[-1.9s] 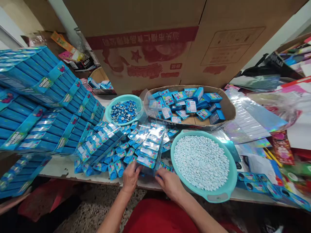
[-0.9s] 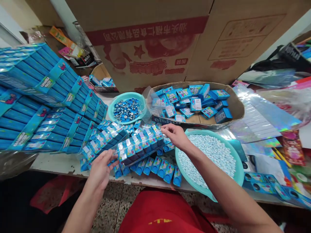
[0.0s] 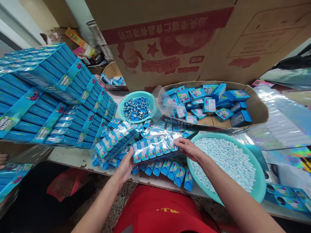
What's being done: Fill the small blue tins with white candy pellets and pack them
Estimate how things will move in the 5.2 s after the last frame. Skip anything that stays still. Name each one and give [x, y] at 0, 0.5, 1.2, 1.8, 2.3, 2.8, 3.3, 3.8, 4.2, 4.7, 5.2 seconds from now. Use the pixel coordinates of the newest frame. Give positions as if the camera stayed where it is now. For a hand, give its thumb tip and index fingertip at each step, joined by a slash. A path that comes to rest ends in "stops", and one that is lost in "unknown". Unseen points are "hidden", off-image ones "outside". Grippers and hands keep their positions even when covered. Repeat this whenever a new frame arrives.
plastic-wrapped tray of blue tins: [155, 148] [150, 149] [152, 148] [133, 152] [98, 136] [103, 135] stops
display tray of blue tins: [68, 126] [68, 126] [68, 126] [68, 126] [68, 126] [68, 126] [70, 129] [62, 144] [50, 149] [72, 210] [144, 163]
left hand: [133, 147]/[140, 147] [134, 148]/[124, 141] [131, 153]/[132, 158] [99, 157]/[105, 161] [70, 141]/[75, 148] [73, 145]/[47, 149] [85, 139]/[49, 146] [77, 152]/[41, 162] [63, 158]/[24, 173] [97, 201]/[92, 196] unknown
right hand: [174, 142]/[178, 145] [170, 140]/[170, 136] [171, 137]/[172, 142] [157, 130]/[160, 136] [119, 112]/[123, 118] [135, 121]/[139, 120] [168, 130]/[171, 128] [159, 128]/[163, 127] [146, 146]/[150, 142] [85, 199]/[70, 203] [153, 146]/[149, 148]

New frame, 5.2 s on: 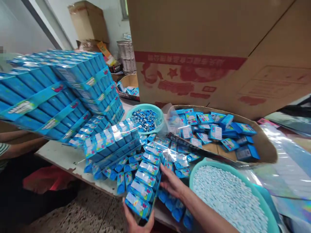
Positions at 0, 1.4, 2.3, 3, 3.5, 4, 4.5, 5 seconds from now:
display tray of blue tins: [146, 181] [169, 188] stops
clear plastic sleeve: [173, 152] [172, 143] [176, 142] [173, 143] [172, 146] [172, 146] [173, 149] [172, 149]
right hand: [159, 163]/[152, 165] [186, 138]/[189, 145] [189, 145]/[193, 138] [183, 142]/[184, 138] [185, 150]/[181, 155] [183, 153]/[179, 155] [180, 158]/[182, 161] [179, 164]/[181, 164]

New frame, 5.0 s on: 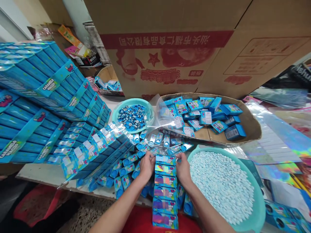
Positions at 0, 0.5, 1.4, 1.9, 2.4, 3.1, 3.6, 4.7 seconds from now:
display tray of blue tins: [165, 191] [165, 191] [165, 191] [165, 191] [165, 191] [165, 181] [163, 179] [160, 177]
clear plastic sleeve: [165, 144] [166, 142] [166, 141] [163, 151] [164, 145] [164, 148] [163, 153] [161, 169]
left hand: [153, 159]/[154, 160] [154, 152]/[156, 152] [155, 150]/[157, 152] [152, 164]/[152, 161] [152, 156]/[153, 159] [151, 157]/[153, 161] [149, 168]/[152, 169] unknown
right hand: [174, 159]/[175, 158] [176, 156]/[179, 149] [177, 151]/[176, 154] [175, 168]/[173, 167] [173, 159]/[178, 153] [173, 158]/[171, 158] [174, 168]/[172, 171] [174, 200]/[175, 207]

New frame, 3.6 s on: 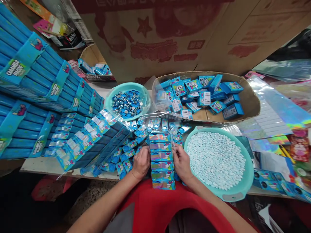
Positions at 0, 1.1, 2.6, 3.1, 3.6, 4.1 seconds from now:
display tray of blue tins: [162, 161] [159, 159] [152, 151] [153, 149] stops
clear plastic sleeve: [161, 137] [159, 152] [153, 145] [152, 142] [154, 142] [153, 144]
right hand: [172, 150]/[170, 153] [172, 177]/[174, 182] [161, 130]/[169, 131] [172, 131]/[178, 136] [175, 137]/[179, 142] [178, 139]/[181, 143]

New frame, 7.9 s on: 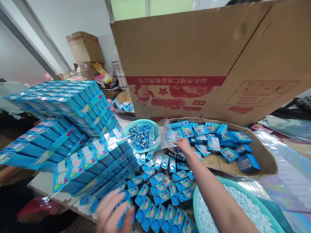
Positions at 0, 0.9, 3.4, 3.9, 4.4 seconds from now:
display tray of blue tins: [39, 139] [39, 139] [8, 167] [70, 213] outside
clear plastic sleeve: [168, 135] [169, 140] [163, 186] [159, 184] [156, 178]
right hand: [172, 140]/[176, 140] [175, 138]/[176, 144] [180, 206]/[181, 199] [173, 194]/[173, 193] [162, 198]/[161, 200]

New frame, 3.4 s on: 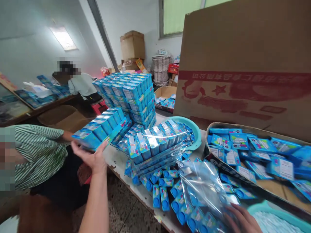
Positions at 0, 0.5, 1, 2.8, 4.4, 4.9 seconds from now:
display tray of blue tins: [101, 129] [133, 174] outside hidden hidden [197, 202]
clear plastic sleeve: [204, 188] [203, 183] [200, 176] [208, 188] [239, 140] [249, 157]
right hand: [227, 216]/[225, 209] [222, 200]/[220, 199] [207, 198]/[205, 200] [204, 213]/[202, 214] [254, 161]/[250, 161] [291, 154]/[294, 158]

